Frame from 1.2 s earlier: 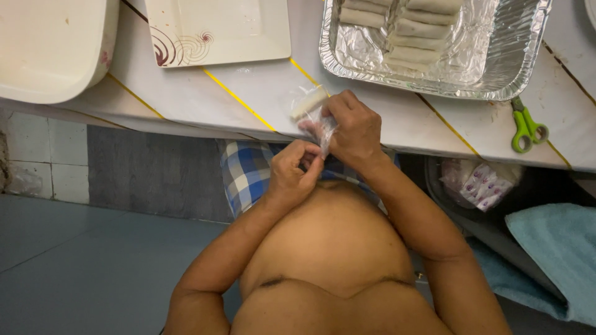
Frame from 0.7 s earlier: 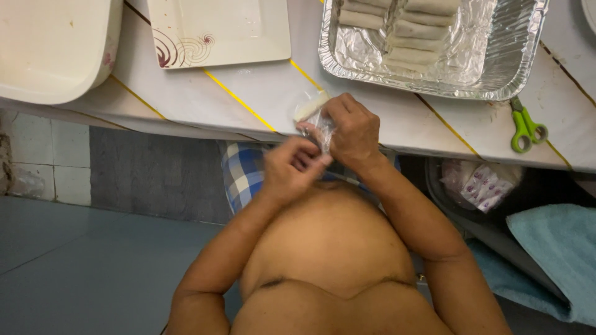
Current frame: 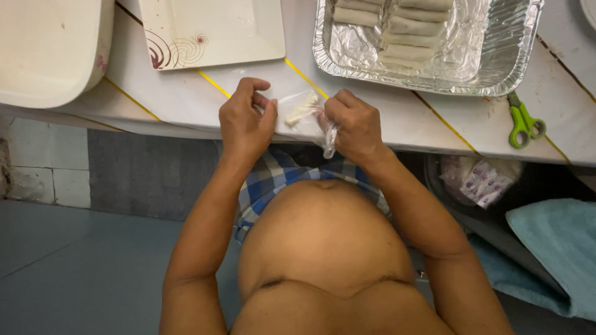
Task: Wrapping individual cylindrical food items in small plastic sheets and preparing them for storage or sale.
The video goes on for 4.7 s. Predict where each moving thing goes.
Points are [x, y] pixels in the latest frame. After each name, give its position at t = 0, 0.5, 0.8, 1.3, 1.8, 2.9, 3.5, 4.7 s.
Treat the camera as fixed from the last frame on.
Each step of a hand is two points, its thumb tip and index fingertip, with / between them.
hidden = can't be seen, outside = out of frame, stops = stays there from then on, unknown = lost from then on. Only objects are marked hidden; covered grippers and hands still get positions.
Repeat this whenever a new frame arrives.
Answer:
pale spring roll: [302, 109] [300, 109] [299, 106] [289, 103] stops
pale spring roll: [356, 17] [356, 17] [356, 17] [356, 17] [356, 17] hidden [361, 89] [326, 118]
left hand: [270, 103]/[267, 88] [267, 103]/[265, 97] [276, 104]/[265, 101] [275, 110]/[268, 104] [271, 108]/[266, 104] [264, 109]/[261, 105] [321, 150]/[300, 138] [319, 144]/[316, 142]
right hand: [316, 110]/[334, 123] [300, 116]/[329, 124] [296, 116]/[324, 118] [320, 118]/[325, 97] [367, 49]/[358, 28] [351, 45]/[352, 19] [356, 100]/[361, 82] [323, 119]/[331, 119]

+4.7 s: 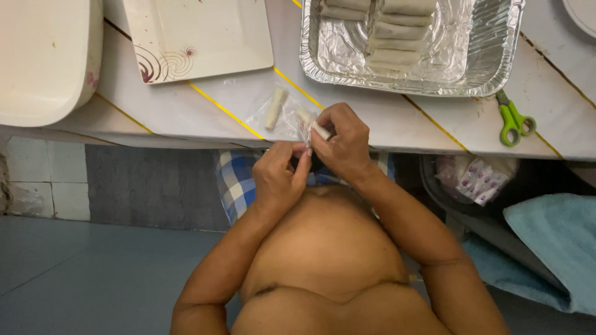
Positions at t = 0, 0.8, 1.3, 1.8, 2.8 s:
small clear plastic bag: [289, 117] [292, 120] [289, 119] [288, 119] [297, 128]
pale spring roll: [314, 125] [313, 129] [307, 130] [302, 127] [293, 118]
left hand: [308, 151]/[305, 149] [316, 157]/[304, 155] [310, 155]/[306, 155] [313, 159]/[308, 162] [323, 175]/[318, 180]
right hand: [311, 125]/[319, 125] [323, 131]/[336, 135] [319, 131]/[326, 131] [314, 153]/[316, 143] [285, 140]/[308, 118]

